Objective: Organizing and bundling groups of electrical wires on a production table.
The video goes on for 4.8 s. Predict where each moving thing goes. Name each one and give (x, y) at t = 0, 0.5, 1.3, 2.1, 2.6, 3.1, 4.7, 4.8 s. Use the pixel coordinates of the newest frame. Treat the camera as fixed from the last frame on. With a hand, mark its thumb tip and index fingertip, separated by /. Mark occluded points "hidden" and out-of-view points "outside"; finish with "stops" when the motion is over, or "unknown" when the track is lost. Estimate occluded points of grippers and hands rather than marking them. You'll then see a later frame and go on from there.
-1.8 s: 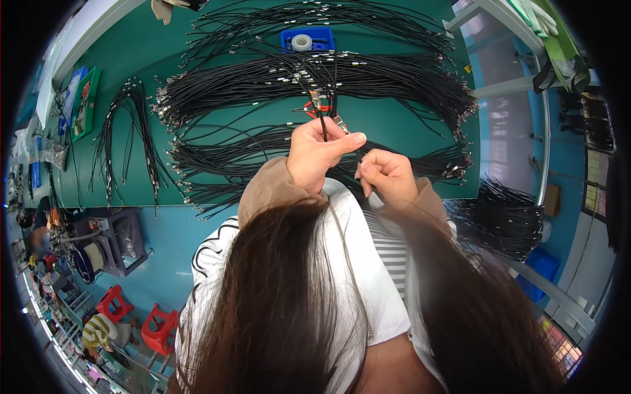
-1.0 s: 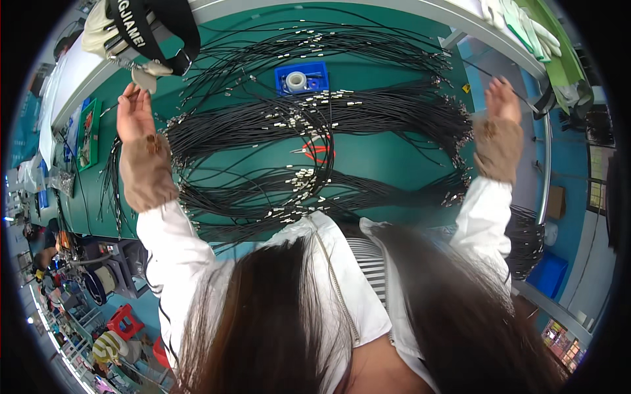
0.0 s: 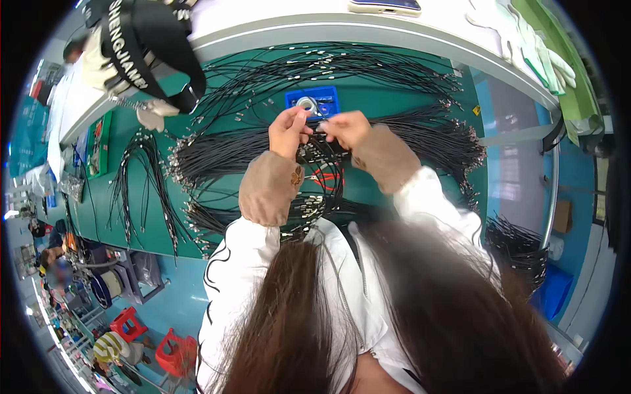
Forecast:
black cable with metal connectors: (333, 158) (332, 184) (335, 187) (335, 196) (342, 185) (379, 162) (447, 320) (465, 333)
left hand: (303, 113)/(305, 109) (319, 139)/(327, 137) (319, 138)/(325, 129) (308, 222)/(301, 215) (302, 220)/(297, 219) (300, 221)/(295, 219) (436, 197)/(452, 220) (428, 188)/(442, 198)
right hand: (323, 129)/(327, 133) (334, 192)/(338, 189) (344, 183)/(345, 186) (418, 130)/(410, 131) (455, 121)/(447, 118) (529, 116)/(523, 111) unknown

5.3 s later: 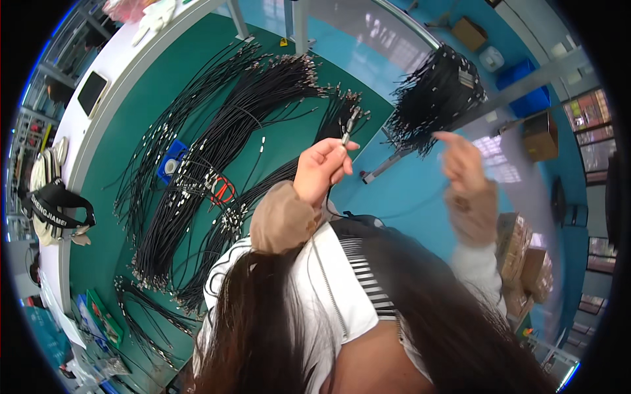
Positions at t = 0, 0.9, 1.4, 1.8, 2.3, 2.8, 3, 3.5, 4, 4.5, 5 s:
black cable with metal connectors: (380, 217) (295, 211) (257, 232) (255, 227) (247, 224) (187, 211) (143, 148) hidden hidden hidden hidden
small bunch of black cables: (217, 192) (217, 192) (217, 192) (217, 192) (217, 192) (217, 192) (217, 192) (217, 192) (216, 193) (209, 207) (253, 195)
left hand: (339, 148)/(349, 149) (265, 224)/(265, 214) (219, 205)/(220, 204) (214, 203)/(226, 200) (206, 202)/(218, 197) (92, 278)/(96, 270) (94, 269)/(98, 264) (155, 224)/(159, 224) (217, 168)/(217, 167) (221, 177)/(223, 175) (273, 189)/(272, 193)
right hand: (456, 144)/(443, 135) (262, 199)/(261, 199) (267, 216)/(281, 234) (264, 211)/(277, 230) (253, 206)/(267, 225) outside/(316, 4) (276, 21)/(274, 27) (253, 73)/(258, 78) (236, 119)/(232, 122) (249, 156)/(260, 155) (241, 161)/(244, 142)

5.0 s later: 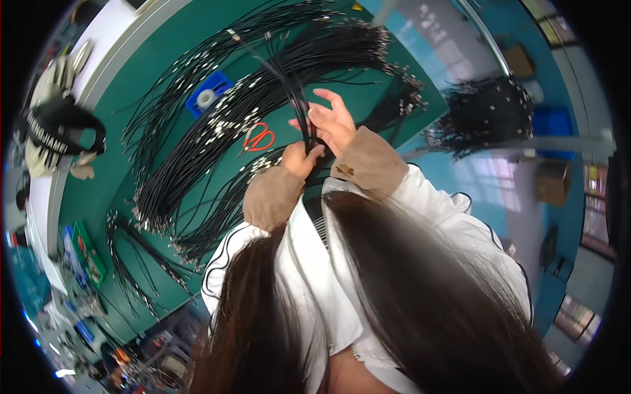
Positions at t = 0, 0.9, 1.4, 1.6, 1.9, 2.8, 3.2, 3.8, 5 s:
small bunch of black cables: (312, 153) (314, 176) (298, 180) (291, 185) (278, 202) (280, 198) stops
black cable with metal connectors: hidden hidden hidden hidden hidden (255, 163) (254, 175) (268, 204) (229, 120)
left hand: (323, 150)/(320, 154) (318, 177)/(323, 165) (294, 179)/(292, 168) (252, 196)/(248, 189) (223, 265)/(219, 262) (208, 197)/(207, 200) (174, 251)/(174, 247) (298, 209)/(293, 202) (145, 249)/(147, 244)
right hand: (310, 113)/(312, 92) (413, 127)/(407, 129) (418, 121)/(414, 120) (420, 112)/(414, 107) (419, 106)/(411, 104) (427, 109)/(421, 108) (425, 115)/(422, 113) (243, 200)/(241, 199) (338, 4)/(336, 7)

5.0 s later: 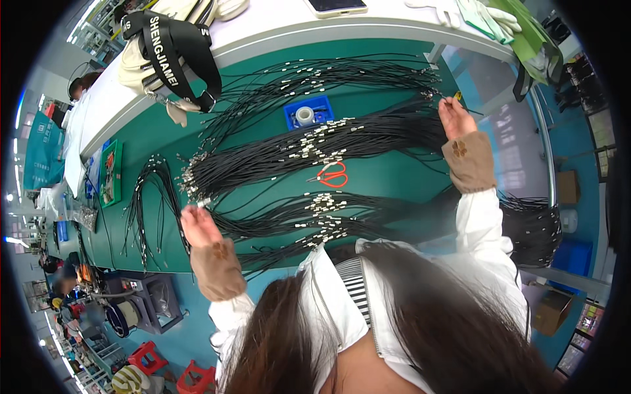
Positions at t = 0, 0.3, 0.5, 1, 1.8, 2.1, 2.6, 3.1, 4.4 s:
black cable with metal connectors: (330, 153) (307, 62) hidden hidden hidden hidden hidden hidden hidden
left hand: (183, 212)/(188, 209) (190, 130)/(197, 127) (255, 160)/(261, 158) (340, 233)/(345, 233) (413, 242)/(417, 232) (430, 256)/(434, 245) (296, 242)/(292, 239) (263, 238)/(263, 236) (229, 245)/(226, 241)
right hand: (453, 97)/(450, 98) (421, 75)/(417, 70) (419, 129)/(408, 130) (434, 253)/(438, 248) (434, 246)/(438, 239) (451, 232)/(447, 244) (465, 204)/(461, 217) (479, 198)/(475, 211) (454, 221)/(452, 220)

